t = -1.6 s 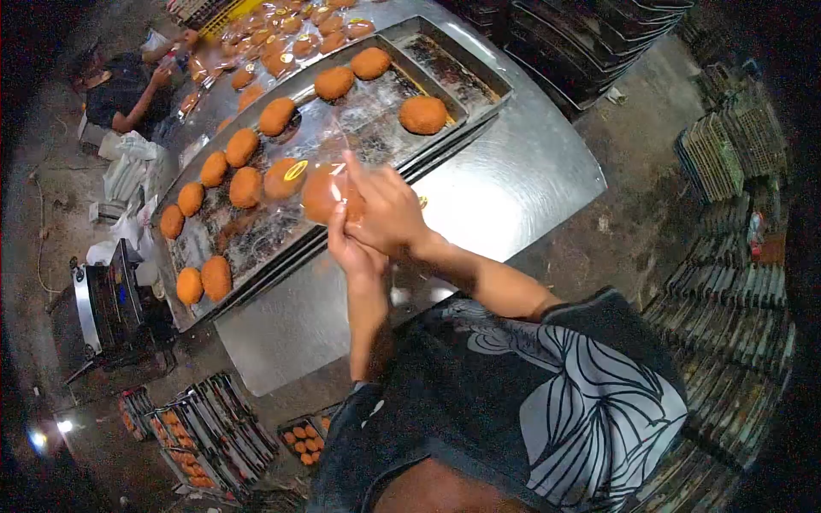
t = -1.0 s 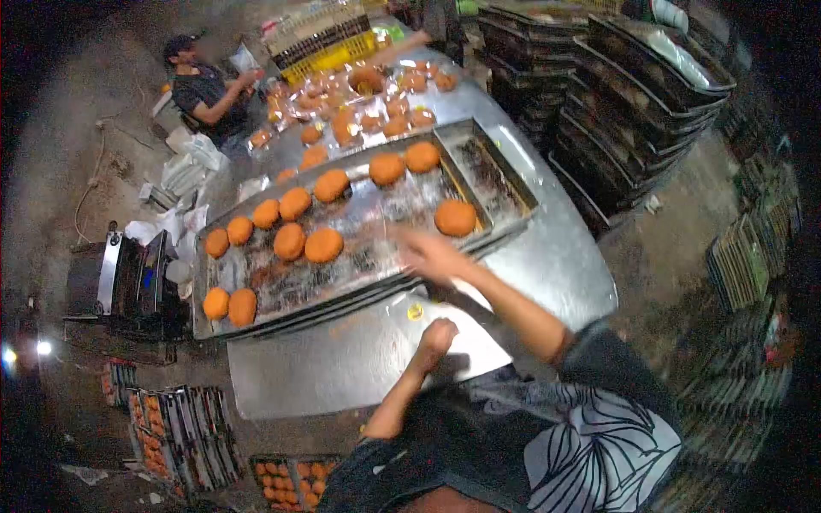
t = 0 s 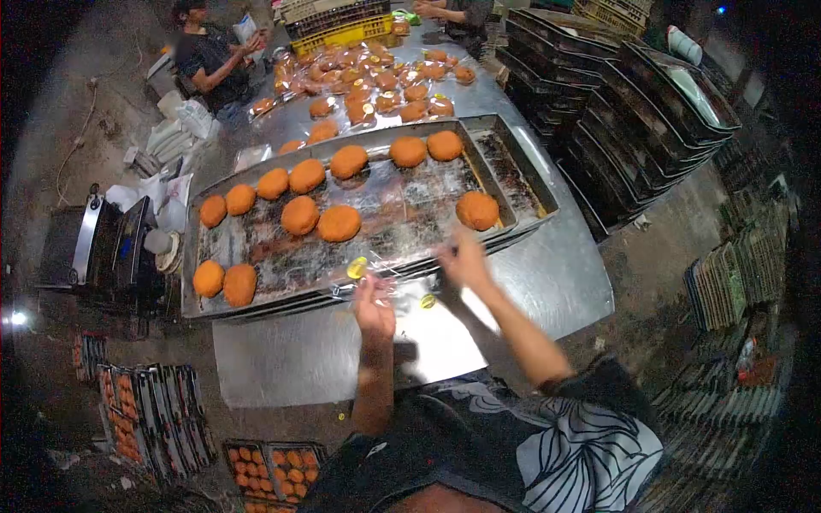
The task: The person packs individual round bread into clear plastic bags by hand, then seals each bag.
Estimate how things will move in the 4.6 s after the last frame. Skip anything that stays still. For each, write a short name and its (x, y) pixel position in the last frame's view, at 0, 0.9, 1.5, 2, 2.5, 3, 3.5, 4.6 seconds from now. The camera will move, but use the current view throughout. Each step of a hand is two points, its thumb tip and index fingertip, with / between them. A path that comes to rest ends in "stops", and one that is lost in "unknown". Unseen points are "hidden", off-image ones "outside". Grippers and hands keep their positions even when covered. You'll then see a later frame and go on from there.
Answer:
round bread bun: (477, 210) (395, 306) (419, 245) hidden hidden hidden hidden hidden
round bread bun: (339, 223) (339, 223) (339, 223) (339, 223) (339, 223) (339, 223) (315, 264) hidden
clear plastic bag with yellow label: (364, 274) (342, 262) (425, 239) hidden hidden hidden hidden hidden
clear plastic bag with yellow label: hidden hidden (420, 318) (442, 313) (442, 319) (332, 262) (226, 322) hidden
left hand: (367, 279)/(372, 273) (368, 284)/(375, 264) (451, 356)/(449, 343) (440, 323)/(444, 326) (444, 331)/(440, 325) (340, 313)/(343, 295) (232, 320)/(233, 311) (430, 310)/(431, 307)
right hand: (442, 244)/(448, 223) (396, 315)/(411, 264) (416, 205)/(417, 201) (444, 342)/(444, 338) (454, 332)/(464, 334) (359, 278)/(337, 278) (319, 286)/(304, 253) (447, 328)/(443, 323)

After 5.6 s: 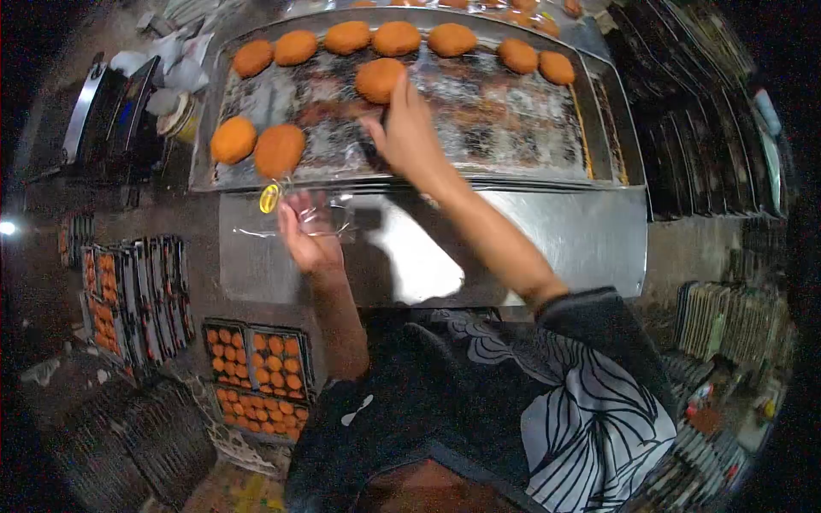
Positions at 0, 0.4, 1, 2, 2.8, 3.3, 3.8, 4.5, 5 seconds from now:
round bread bun: (378, 81) (323, 169) (378, 141) hidden hidden hidden hidden hidden hidden
round bread bun: (253, 58) (253, 58) (253, 58) (321, 78) (459, 58) stops
round bread bun: (295, 47) (295, 47) (295, 47) (350, 65) (513, 106) stops
round bread bun: (346, 37) (346, 37) (346, 37) (400, 69) (492, 45) stops
round bread bun: (395, 38) (395, 38) (395, 38) (439, 57) (540, 87) stops
round bread bun: (452, 40) (452, 40) (452, 40) (472, 64) (558, 131) (566, 137) stops
round bread bun: (278, 150) (278, 150) (278, 150) (278, 150) (537, 153) (530, 154) stops
clear plastic bag with yellow label: (293, 213) (239, 211) (386, 152) hidden hidden hidden hidden hidden hidden
stack of clear plastic bags: hidden hidden hidden hidden (630, 117) (630, 117) (627, 116) (641, 184) (596, 241)
left hand: (286, 208)/(295, 191) (236, 213)/(236, 191) (410, 210)/(420, 192) (238, 295)/(243, 290) (345, 257)/(338, 246) (487, 212)/(463, 201) (474, 227)/(454, 223) (536, 221)/(523, 213) (581, 249)/(578, 247)
right hand: (371, 122)/(393, 94) (345, 191)/(317, 139) (440, 138)/(442, 124) (276, 114)/(280, 85) (573, 136)/(582, 113) (630, 152)/(627, 152) (623, 129)/(621, 133) (646, 202)/(644, 202) (604, 270)/(612, 259)

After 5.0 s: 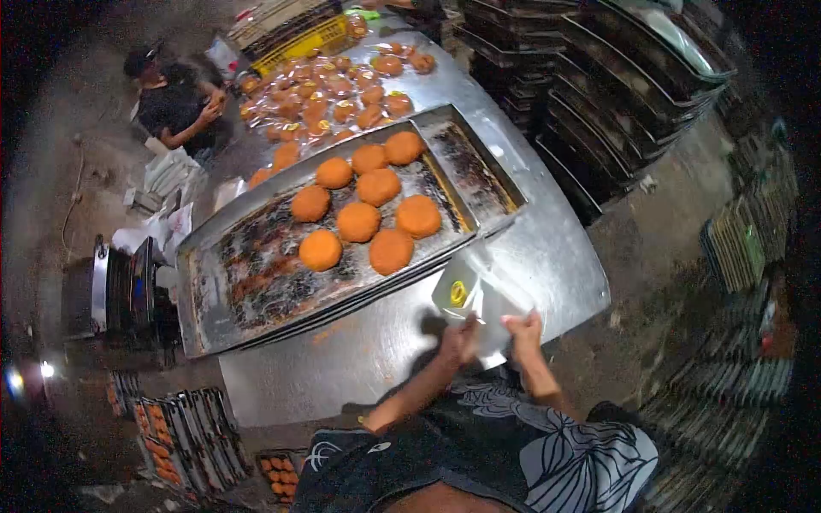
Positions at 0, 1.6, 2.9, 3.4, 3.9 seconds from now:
round bread bun: (358, 221) (358, 221) (345, 312) (354, 310) (289, 93)
stack of clear plastic bags: (472, 301) (420, 321) stops
clear plastic bag with yellow label: hidden (387, 307) (297, 302) (340, 322) (263, 119)
left hand: (469, 313)/(477, 310) (416, 338)/(414, 332) (307, 326)/(317, 305) (378, 327)/(393, 327) (431, 357)/(429, 346)
right hand: (507, 320)/(517, 303) (421, 303)/(409, 296) (322, 345)/(328, 306) (292, 241)/(319, 242) (301, 251)/(300, 220)

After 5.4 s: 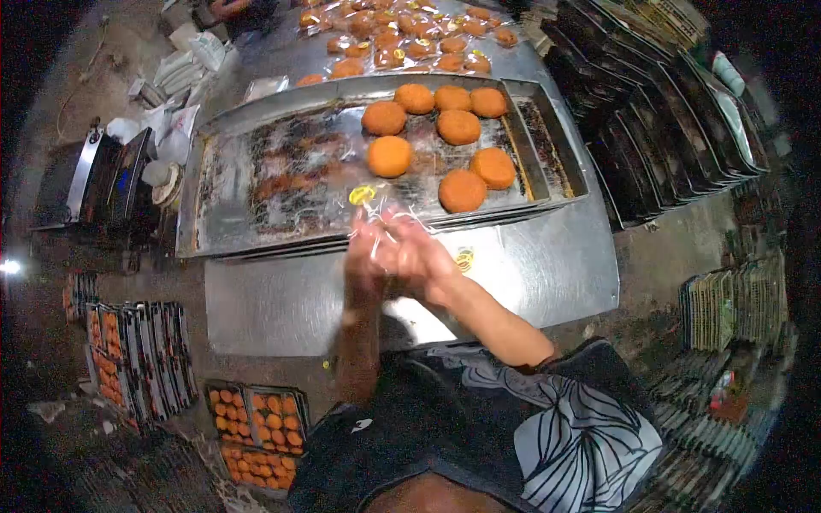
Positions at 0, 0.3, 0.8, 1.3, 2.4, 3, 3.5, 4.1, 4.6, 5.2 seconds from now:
round bread bun: (493, 168) (493, 168) (493, 168) (493, 168) (493, 168) (415, 204) (427, 205) hidden hidden hidden
round bread bun: (389, 155) (380, 157) (375, 237) (482, 200) hidden hidden hidden hidden hidden hidden
round bread bun: (462, 190) (462, 190) (462, 190) (462, 190) (462, 190) (462, 190) (462, 190) (462, 190) (462, 190) (404, 233)
clear plastic bag with yellow label: (376, 215) (293, 246) (332, 191) (476, 177) hidden hidden hidden hidden hidden hidden
clear plastic bag with yellow label: hidden hidden hidden hidden (403, 223) (353, 198) (435, 219) hidden hidden hidden
clear plastic bag with yellow label: hidden hidden hidden hidden hidden hidden hidden (466, 268) (458, 205) (308, 236)
left hand: (359, 231)/(368, 214) (276, 240)/(281, 229) (339, 225)/(349, 198) (481, 310)/(479, 294) (397, 225)/(408, 219) (373, 214)/(367, 192) (456, 266)/(456, 247) (477, 285)/(475, 286) (449, 258)/(452, 246) (325, 244)/(318, 222)
right hand: (414, 211)/(389, 211) (390, 179)/(378, 143) (385, 257)/(382, 218) (480, 147)/(483, 142) (479, 213)/(472, 192) (439, 235)/(425, 206) (466, 220)/(470, 206) (482, 303)/(485, 297) (495, 223)/(461, 212) (403, 230)/(417, 182)

